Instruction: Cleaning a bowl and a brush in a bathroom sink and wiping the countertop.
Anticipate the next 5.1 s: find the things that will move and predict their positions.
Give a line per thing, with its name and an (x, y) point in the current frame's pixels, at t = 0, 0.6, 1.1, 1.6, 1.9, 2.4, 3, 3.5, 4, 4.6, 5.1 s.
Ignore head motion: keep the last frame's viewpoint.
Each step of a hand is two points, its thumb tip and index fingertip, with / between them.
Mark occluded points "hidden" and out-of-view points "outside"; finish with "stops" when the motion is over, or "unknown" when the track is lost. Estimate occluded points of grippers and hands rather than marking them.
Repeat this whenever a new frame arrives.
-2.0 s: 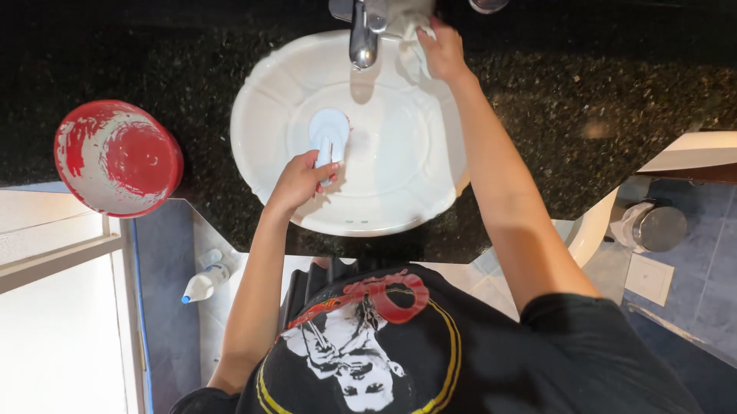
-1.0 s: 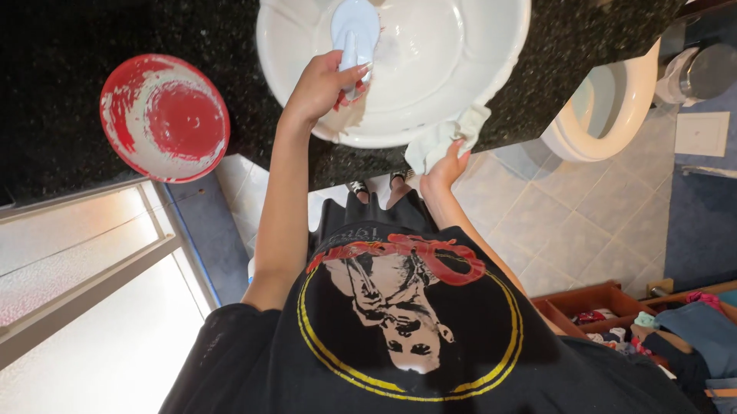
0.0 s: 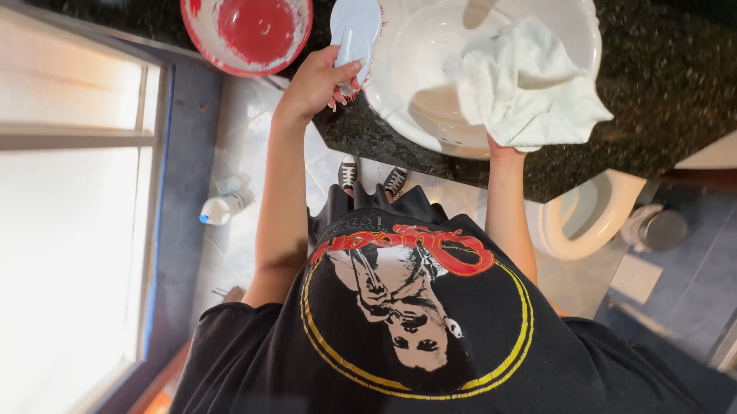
white cleaning cloth: (530, 86) (481, 62) (531, 62) (516, 28) (516, 18) (521, 54) (513, 65) (513, 61) (516, 52) (498, 72) (500, 58)
white scrub brush with red bristles: (355, 39) (331, 79) (347, 70) (365, 70) (355, 78) (348, 81) (331, 88) (339, 90) stops
left hand: (356, 65)/(357, 69) (341, 106)/(341, 111) (355, 96)/(356, 96) (373, 93)/(372, 97) (365, 99)/(365, 101) (357, 105)/(356, 108) (349, 106)/(350, 107) (379, 92)/(338, 93) (521, 90)/(494, 40) (498, 107)/(480, 95) (492, 39)/(483, 45)
right hand: (534, 96)/(510, 76) (504, 35)/(481, 27) (545, 33)/(535, 17) (513, 18)/(512, 22) (518, 1)/(509, 16) (548, 47)/(517, 32) (526, 60)/(501, 55) (520, 66)/(505, 45) (541, 61)/(527, 48) (510, 53)/(508, 53) (491, 78)/(499, 70)

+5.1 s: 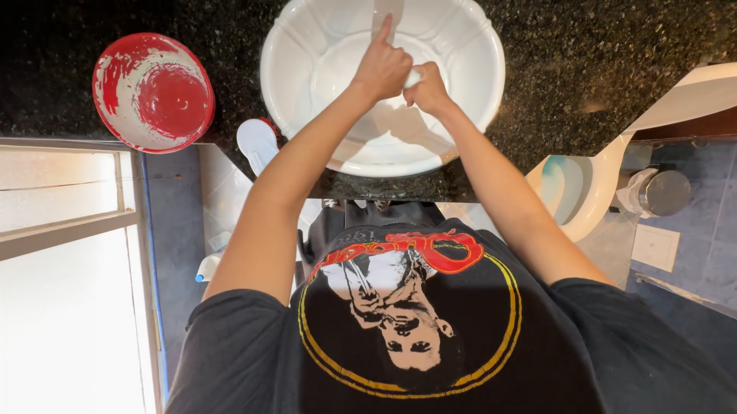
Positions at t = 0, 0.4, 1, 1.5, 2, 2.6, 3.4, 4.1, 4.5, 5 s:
white cleaning cloth: (412, 78) (415, 87) (416, 66) (381, 38) (375, 42) (401, 40) (386, 22) (364, 27) (377, 32) (370, 30)
left hand: (398, 63)/(392, 71) (396, 76)/(395, 81) (409, 94)/(405, 67) outside outside (380, 22)/(371, 19) outside (355, 10)/outside (375, 27)/(375, 15) (363, 17)/(367, 6)
right hand: (410, 97)/(415, 88) (411, 106)/(428, 73) (417, 58)/(415, 56) (399, 29)/(380, 25) (411, 18)/(376, 14) (446, 30)/(441, 26) (413, 5)/(414, 4) (376, 14)/(387, 10) outside/(396, 7) (353, 18)/(363, 13)

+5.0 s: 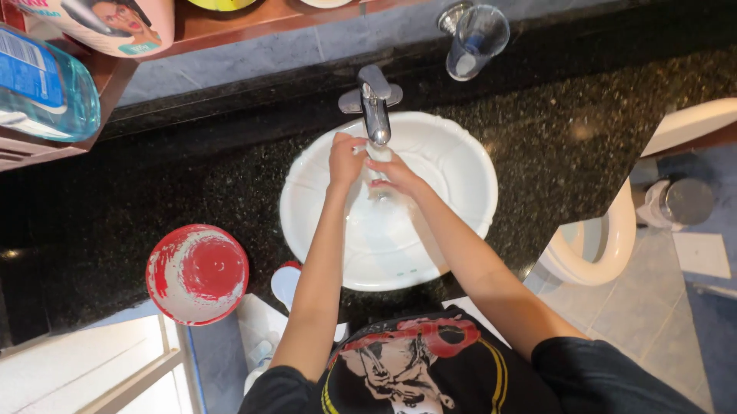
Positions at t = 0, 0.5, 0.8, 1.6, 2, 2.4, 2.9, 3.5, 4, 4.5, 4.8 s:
white cleaning cloth: (377, 164) (389, 164) (402, 167) (431, 182) (436, 168) (419, 192) (424, 196) (446, 189) (429, 210) (444, 196) (453, 173)
left hand: (368, 156)/(369, 146) (381, 145)/(378, 140) (399, 132)/(393, 95) (410, 159)/(408, 173) (386, 191)/(386, 200) (413, 205)/(406, 194) (420, 200)/(417, 193) (415, 213)/(417, 209) (426, 225)/(434, 214) (394, 216)/(399, 221) (380, 222)/(390, 225)
right hand: (362, 163)/(367, 153) (382, 148)/(384, 143) (393, 155)/(391, 146) (425, 166)/(427, 148) (420, 158)/(425, 161) (411, 177)/(416, 180) (426, 190)/(417, 180) (431, 194)/(440, 180) (426, 192)/(422, 187) (430, 178)/(439, 181) (437, 160)/(438, 149)

